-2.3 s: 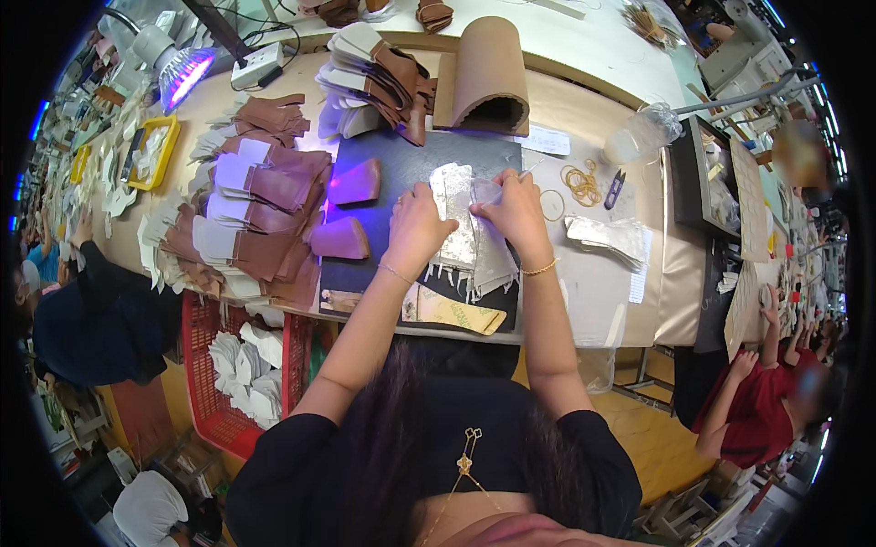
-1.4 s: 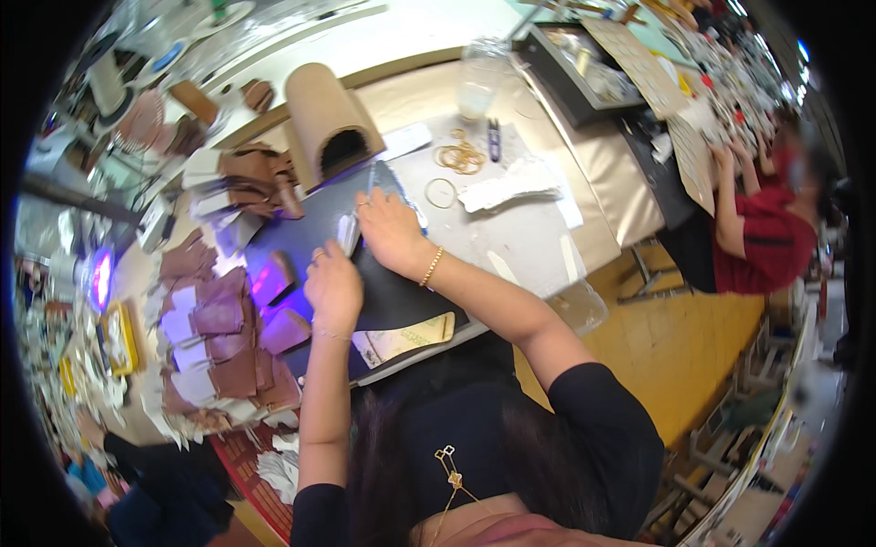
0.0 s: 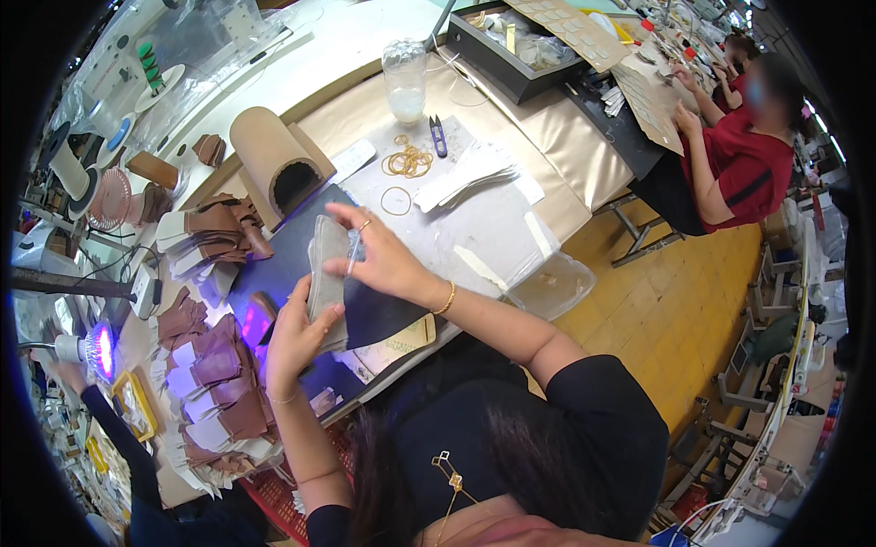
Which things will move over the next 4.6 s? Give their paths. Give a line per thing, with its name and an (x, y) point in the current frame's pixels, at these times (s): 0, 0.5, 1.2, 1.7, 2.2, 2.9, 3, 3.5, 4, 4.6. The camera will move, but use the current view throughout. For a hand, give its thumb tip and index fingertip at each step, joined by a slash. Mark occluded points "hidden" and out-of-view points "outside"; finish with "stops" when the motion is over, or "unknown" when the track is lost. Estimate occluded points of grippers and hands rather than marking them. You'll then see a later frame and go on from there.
stack of white leather pieces: (327, 280) (340, 283) (355, 302) (363, 305) (352, 313) stops
yellow pattern template: (393, 347) (393, 347) (393, 347) (400, 382) (353, 326) (361, 307) (361, 308) (359, 312) (359, 305) (346, 305)
thin blue marking pen: (355, 249) (351, 274) (392, 243) (437, 328) (394, 279) (437, 233) (445, 238) (390, 270) (408, 235) (402, 262)
left hand: (344, 309)/(327, 278) (348, 309)/(329, 298) (357, 313)/(335, 289) (369, 324)/(354, 295) (376, 332)/(363, 314) (374, 322)/(367, 307) (374, 321)/(367, 308) (378, 320)/(370, 306) (371, 315)/(363, 302) (354, 312)/(339, 294)
right hand: (329, 266)/(333, 207) (333, 302)/(316, 257) (386, 262)/(381, 230) (436, 360)/(428, 347) (369, 295)/(367, 291) (434, 230)/(419, 223) (427, 236)/(417, 226) (371, 290)/(384, 286) (382, 242)/(381, 242) (385, 264)/(375, 260)

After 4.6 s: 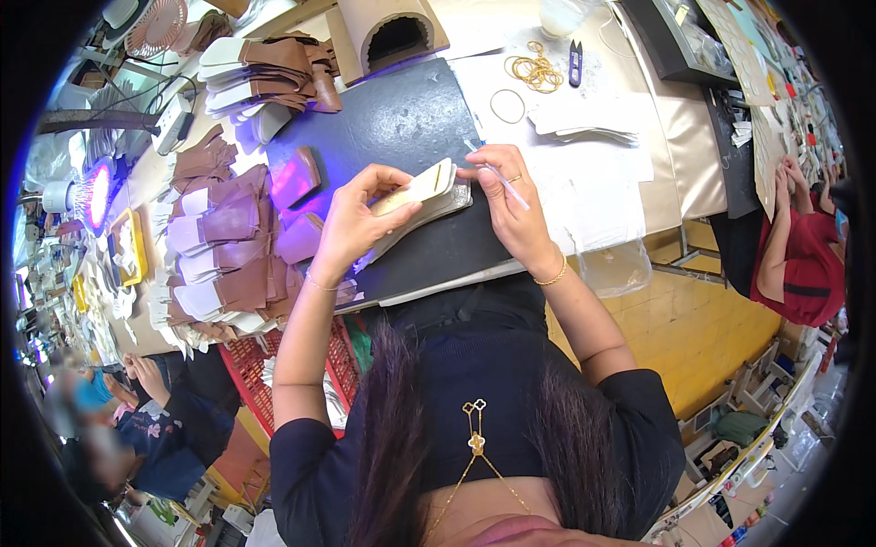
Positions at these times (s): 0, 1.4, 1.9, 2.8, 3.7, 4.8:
yellow pattern template: (408, 196) (195, 220) (252, 139) (247, 137) (418, 202) (422, 206)
thin blue marking pen: (498, 176) (434, 184) (431, 170) (449, 169) (527, 187) (526, 203)
white leather piece: hidden (385, 173) (373, 175) (385, 202) (397, 138) (397, 138)
white leather piece: (418, 191) (208, 253) (264, 141) (248, 173) (428, 197) (426, 198)
left hand: (414, 207)/(404, 180) (173, 214)/(161, 186) (243, 173)/(236, 148) (243, 164)/(230, 138) (415, 223)/(418, 204) (425, 226)/(424, 210)
right hand: (479, 170)/(466, 160) (420, 201)/(415, 179) (419, 200)/(416, 165) (424, 192)/(425, 187) (501, 178)/(506, 172) (499, 188)/(502, 182)

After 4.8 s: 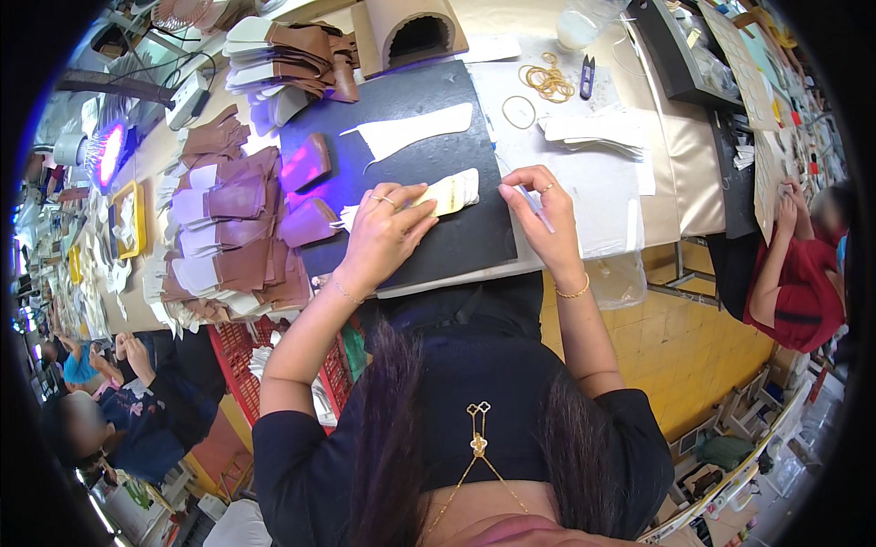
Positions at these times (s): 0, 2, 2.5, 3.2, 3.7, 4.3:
yellow pattern template: (428, 201) (414, 205) (415, 125) (429, 209) stops
thin blue marking pen: (531, 205) (501, 181) (493, 195) (523, 186) (480, 194) (498, 153)
white leather piece: (433, 194) (418, 200) (417, 122) (404, 137) stops
left hand: (430, 221)/(430, 205) (418, 219)/(408, 194) (421, 146)/(416, 125) (431, 232)/(431, 214) stops
right hand: (506, 189)/(509, 184) (480, 174)/(467, 174) (477, 190)/(469, 184) (505, 177)/(493, 166) (456, 196)/(465, 200) (469, 155)/(471, 154)

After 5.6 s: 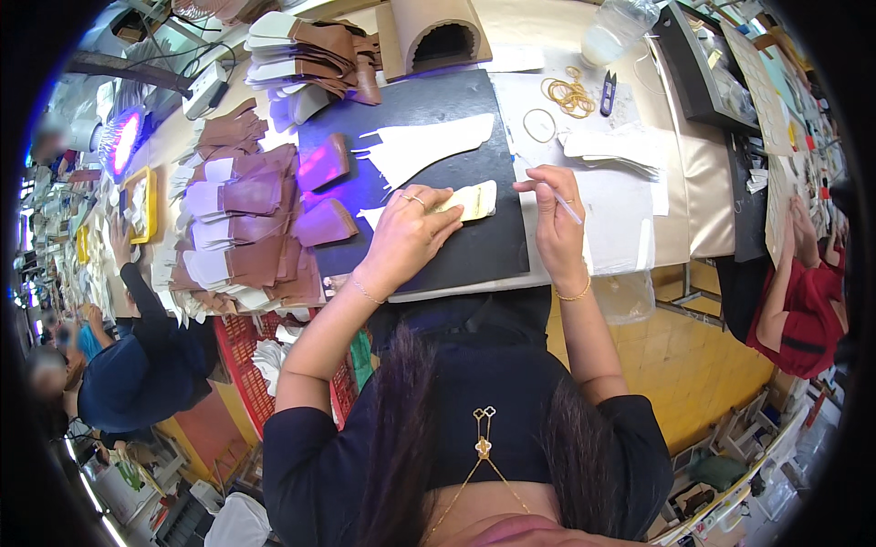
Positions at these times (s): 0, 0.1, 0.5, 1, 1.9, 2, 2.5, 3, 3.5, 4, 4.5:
yellow pattern template: (449, 205) (450, 205) (449, 204) (452, 205) (404, 123) (403, 114) (445, 174) (447, 205) (448, 206) (452, 205) (409, 191)
thin blue marking pen: (550, 190) (549, 191) (526, 197) (524, 170) (507, 200) (505, 203) (534, 203) (548, 206) (520, 196) (520, 165) (513, 204)
white leather piece: hidden hidden hidden hidden (430, 212) (430, 212) (430, 212) (430, 212) (430, 212) (430, 212) (401, 187)
left hand: (453, 228)/(459, 210) (453, 227)/(459, 209) (457, 226)/(460, 209) (457, 226)/(462, 208) (408, 143)/(402, 116) (410, 138)/(404, 111) (449, 193)/(449, 176) (453, 223)/(452, 207) (453, 224)/(453, 208) (455, 223)/(456, 208) (413, 212)/(408, 185)
right hand: (539, 184)/(527, 174) (536, 185)/(526, 175) (508, 192)/(505, 196) (503, 162)/(502, 164) (491, 198)/(490, 187) (491, 200)/(491, 188) (522, 197)/(511, 187) (535, 196)/(520, 185) (499, 192)/(498, 195) (486, 161)/(488, 161) (500, 198)/(494, 189)

